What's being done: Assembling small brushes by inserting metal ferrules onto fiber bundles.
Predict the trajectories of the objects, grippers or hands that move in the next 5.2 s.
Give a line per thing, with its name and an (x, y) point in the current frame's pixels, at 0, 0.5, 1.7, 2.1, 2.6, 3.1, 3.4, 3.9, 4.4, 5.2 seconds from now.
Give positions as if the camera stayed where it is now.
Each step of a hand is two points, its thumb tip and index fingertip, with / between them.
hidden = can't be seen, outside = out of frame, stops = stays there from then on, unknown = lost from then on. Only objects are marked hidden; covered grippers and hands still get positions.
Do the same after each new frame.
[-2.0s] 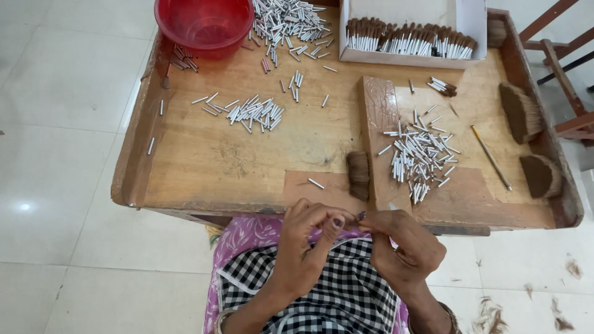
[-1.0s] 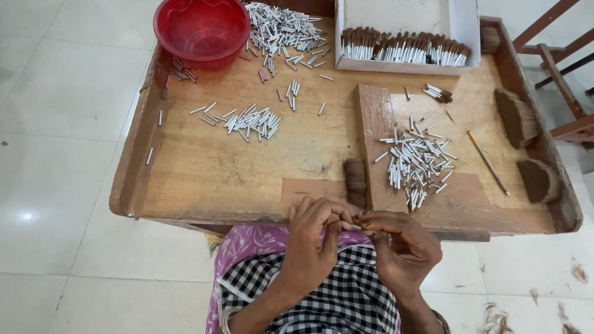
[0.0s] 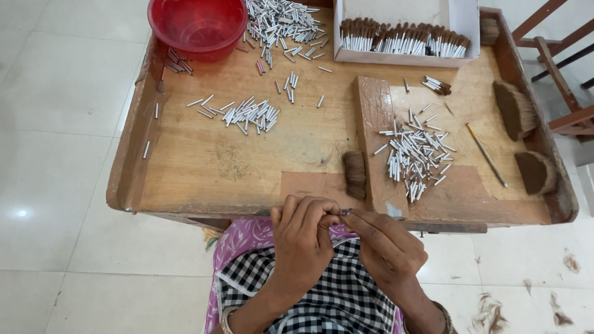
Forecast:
silver metal ferrule: (342, 217) (339, 215) (333, 223) (342, 231) (343, 233) (348, 232) (350, 232) (354, 234) hidden hidden
left hand: (331, 214)/(332, 212) (327, 221)/(331, 214) (324, 221)/(325, 221) (331, 226)/(335, 225) (330, 226)/(336, 229) (333, 232)/(340, 231) (341, 227)/(342, 228) (338, 230)/(344, 231) (340, 188)/(337, 155) (350, 206)/(338, 137)
right hand: (362, 225)/(352, 212) (356, 229)/(356, 230) (343, 234)/(360, 212) (361, 227)/(354, 223) (359, 233)/(355, 226) (358, 233)/(357, 233) (371, 232)/(365, 227) (371, 235)/(370, 226) (426, 167)/(439, 139) (362, 198)/(357, 143)

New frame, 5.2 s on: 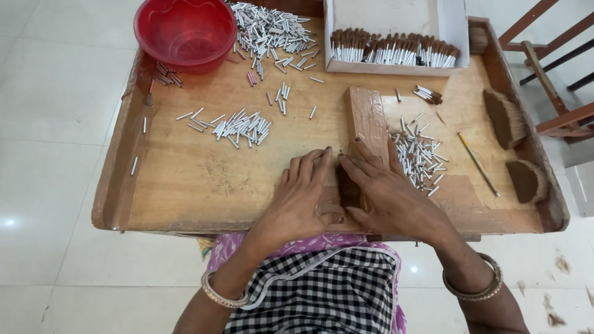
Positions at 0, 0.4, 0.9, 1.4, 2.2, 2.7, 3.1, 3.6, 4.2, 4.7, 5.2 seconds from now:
brown fiber bundle: (347, 187) (337, 189) (356, 203) (356, 203) (348, 216) (350, 199) (352, 193) (351, 195) (346, 203) stops
wooden block: (369, 148) (372, 154) (372, 162) stops
small brown fiber tuft: hidden hidden hidden hidden hidden hidden hidden (359, 221) (361, 241) (362, 230) (366, 237)
left hand: (338, 220)/(325, 149) (326, 191)/(331, 184) (297, 184)/(271, 139) (238, 247)/(246, 242) (324, 199)/(331, 163) (329, 191)/(341, 157) (342, 206)/(341, 178) (349, 216)/(349, 197) (351, 236)/(355, 234) (293, 178)/(293, 161) (265, 173)/(266, 170)
right hand: (350, 212)/(345, 156) (354, 195)/(344, 181) (392, 230)/(398, 186) (422, 264)/(430, 230) (357, 215)/(354, 198) (354, 223)/(361, 202) (356, 213)/(356, 205) (365, 226)/(368, 219) (390, 237)/(378, 230) (380, 227)/(371, 219) (386, 231)/(381, 227)

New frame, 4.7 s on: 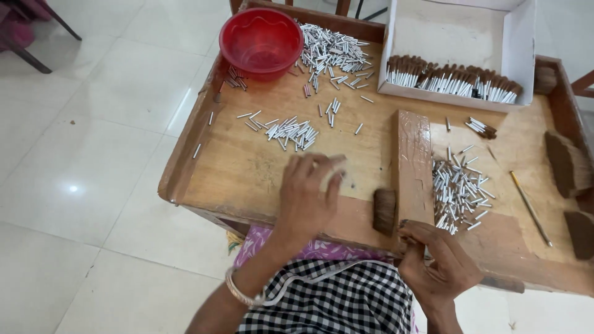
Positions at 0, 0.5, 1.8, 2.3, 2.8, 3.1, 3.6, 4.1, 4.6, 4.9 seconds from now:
silver metal ferrule: hidden hidden (371, 237) (379, 245) (424, 193) stops
silver metal ferrule: hidden hidden (322, 187) (322, 187) (322, 187) (322, 187) (322, 187) (322, 187) (322, 187) (328, 199)
small brown fiber tuft: (399, 234) (402, 242) (380, 239) hidden hidden hidden hidden hidden hidden hidden
small brown fiber tuft: hidden hidden hidden hidden hidden hidden (398, 232) (392, 241) (380, 240) (374, 239)
left hand: (339, 176)/(341, 161) (313, 170)/(314, 167) (363, 232)/(367, 231) (365, 236)/(367, 240) (375, 249)/(373, 208) (378, 226)/(380, 205) (392, 227)/(392, 212) (384, 234)/(387, 236) (340, 206)/(336, 201) (317, 202)/(320, 196)
right hand: (417, 235)/(409, 224) (423, 240)/(418, 234) (395, 250)/(387, 234) (405, 246)/(398, 242) (393, 230)/(398, 221) (387, 223)/(391, 217) (403, 235)/(407, 230) (418, 242)/(409, 235) (401, 240)/(389, 232) (391, 237)/(384, 233)

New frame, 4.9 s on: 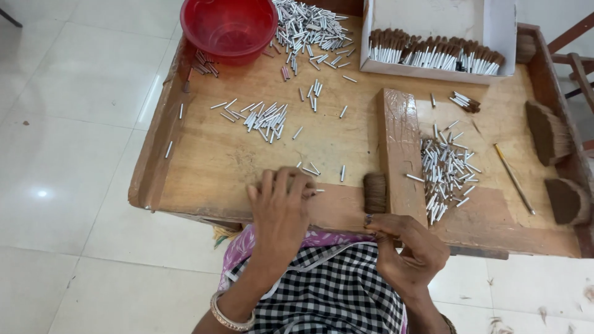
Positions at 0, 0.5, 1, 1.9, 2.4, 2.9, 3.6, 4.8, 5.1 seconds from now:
silver metal ferrule: (316, 190) (369, 235) (362, 229) (359, 228) (374, 241) (392, 217) (418, 182) stops
silver metal ferrule: (309, 172) (309, 172) (309, 172) (309, 172) (309, 172) (309, 172) (309, 172) (364, 208) (379, 232)
small brown fiber tuft: (368, 228) (379, 237) hidden hidden hidden hidden hidden hidden hidden
small brown fiber tuft: hidden hidden hidden hidden hidden hidden (392, 219) (376, 222) (383, 233)
left hand: (305, 194)/(309, 188) (356, 231)/(358, 230) (350, 225)/(352, 221) (338, 230)/(348, 222) (363, 238)/(366, 236) (366, 223)/(365, 189) (387, 225)/(383, 214) (347, 205)/(349, 201) (367, 228)/(365, 227)
right hand: (385, 225)/(377, 222) (393, 233)/(387, 231) (384, 234)/(380, 225) (373, 236)/(382, 224) (390, 246)/(384, 244) (380, 211)/(382, 205) (396, 226)/(403, 220) (390, 223)/(386, 220) (394, 231)/(393, 228)

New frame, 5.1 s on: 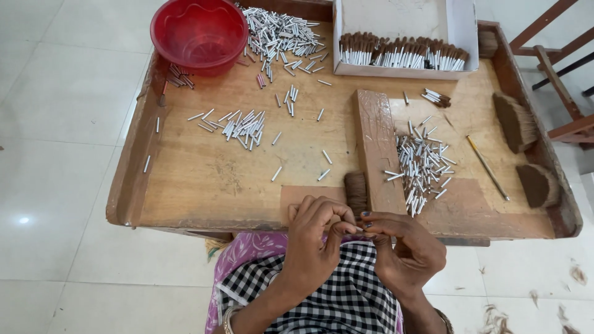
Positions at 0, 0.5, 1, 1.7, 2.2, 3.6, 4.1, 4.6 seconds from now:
silver metal ferrule: (357, 228) (351, 226) (348, 223) (338, 226) (343, 232) (339, 227) (353, 240) (392, 174)
left hand: (349, 225)/(347, 224) (340, 220)/(341, 221) (334, 219)/(335, 221) (317, 233)/(330, 219) (324, 234)/(333, 227) (322, 231)/(332, 224) (339, 234)/(342, 234) (359, 237)/(345, 198)
right hand: (377, 226)/(374, 223) (372, 229)/(367, 215) (364, 230)/(359, 207) (372, 228)/(362, 218) (377, 230)/(364, 225) (356, 228)/(349, 219) (368, 240)/(362, 236) (372, 206)/(376, 194)

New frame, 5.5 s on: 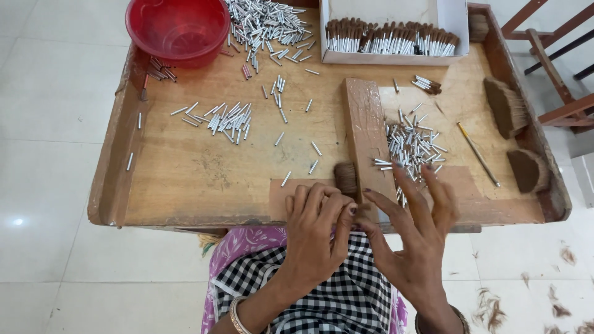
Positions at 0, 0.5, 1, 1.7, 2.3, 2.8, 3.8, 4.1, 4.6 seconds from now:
silver metal ferrule: (286, 179) (286, 179) (328, 206) (334, 223) (338, 223) (352, 206) (379, 171) stops
small brown fiber tuft: (361, 211) (341, 225) (342, 217) hidden hidden hidden hidden hidden hidden
small brown fiber tuft: hidden hidden hidden hidden hidden hidden (356, 206) (356, 223) (361, 219)
left hand: (350, 209)/(348, 204) (340, 226)/(336, 221) (311, 203)/(307, 200) (321, 219)/(318, 219) (319, 220)/(323, 222) (337, 224)/(328, 192) (349, 211)/(347, 203) (348, 218)/(348, 216) (340, 201)/(338, 194)
right hand: (366, 214)/(371, 196) (360, 221)/(352, 215) (355, 216)/(349, 214) (352, 228)/(345, 213) (358, 227)/(353, 214) (384, 206)/(387, 195) (362, 214)/(369, 201) (375, 216)/(367, 210) (379, 211)/(367, 210)

